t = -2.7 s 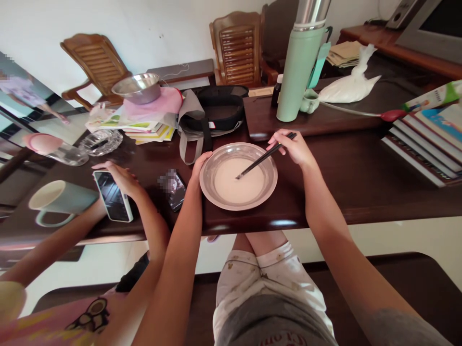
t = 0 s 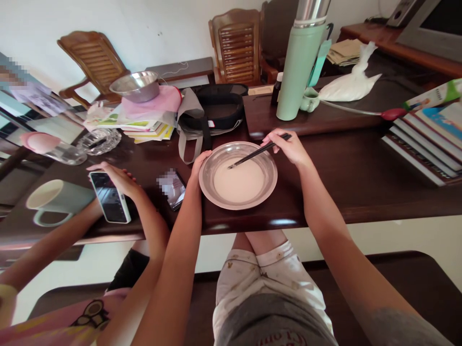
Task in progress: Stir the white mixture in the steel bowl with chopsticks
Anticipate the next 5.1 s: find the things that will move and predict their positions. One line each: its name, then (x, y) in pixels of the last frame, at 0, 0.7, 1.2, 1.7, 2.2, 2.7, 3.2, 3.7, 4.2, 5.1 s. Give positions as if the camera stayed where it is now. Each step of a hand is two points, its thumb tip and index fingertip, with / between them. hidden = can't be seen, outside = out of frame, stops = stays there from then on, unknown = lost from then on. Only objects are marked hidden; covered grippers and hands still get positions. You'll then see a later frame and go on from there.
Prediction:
pair of black chopsticks: (260, 151) (261, 151) (265, 159) (257, 156) (265, 152) (257, 161) (263, 152) (260, 161) (259, 154) (266, 157)

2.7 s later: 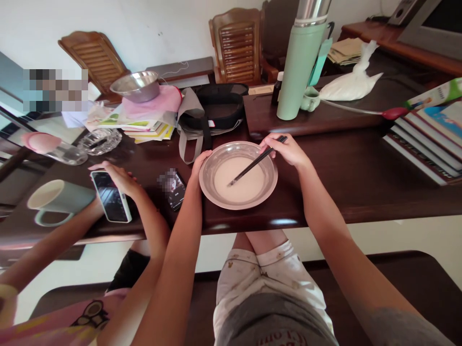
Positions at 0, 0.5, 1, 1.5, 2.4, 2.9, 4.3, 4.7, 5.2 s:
pair of black chopsticks: (257, 161) (263, 152) (260, 161) (259, 153) (266, 156) (257, 161) (258, 160) (258, 158) (266, 156)

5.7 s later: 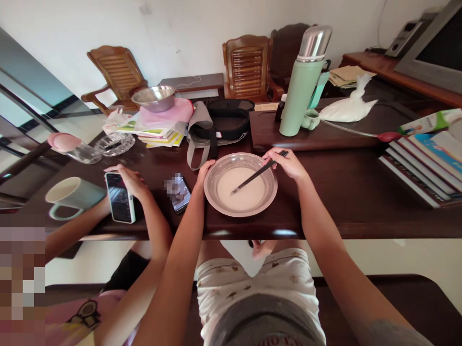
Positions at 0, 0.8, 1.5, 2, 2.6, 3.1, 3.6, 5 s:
pair of black chopsticks: (259, 172) (263, 164) (263, 165) (266, 171) (267, 164) (263, 173) (264, 164) (267, 163)

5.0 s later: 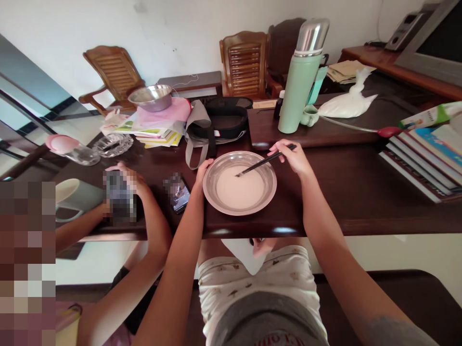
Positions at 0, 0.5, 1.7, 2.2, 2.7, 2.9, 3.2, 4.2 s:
pair of black chopsticks: (266, 161) (262, 169) (262, 162) (265, 167) (257, 165) (265, 167) (267, 164) (269, 163)

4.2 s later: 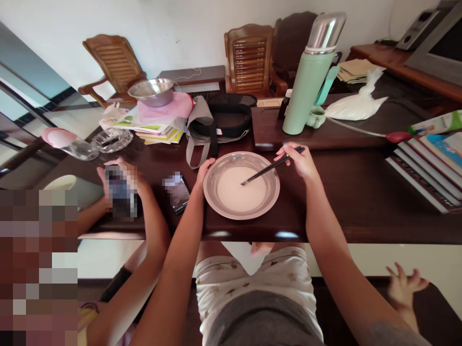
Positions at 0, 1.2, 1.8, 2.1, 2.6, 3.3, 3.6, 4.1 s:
pair of black chopsticks: (272, 166) (262, 170) (267, 173) (271, 170) (261, 167) (264, 168) (262, 172) (271, 165)

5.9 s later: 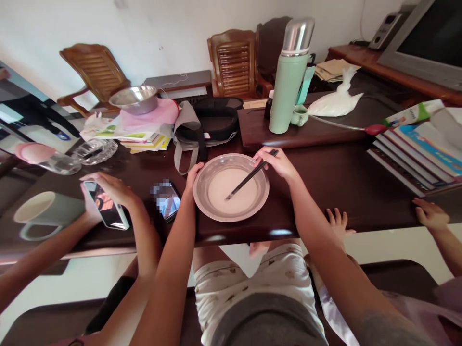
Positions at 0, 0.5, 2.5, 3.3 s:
left hand: (204, 165)/(207, 168) (204, 163)/(204, 168) (205, 163)/(203, 169) (198, 171)/(201, 175)

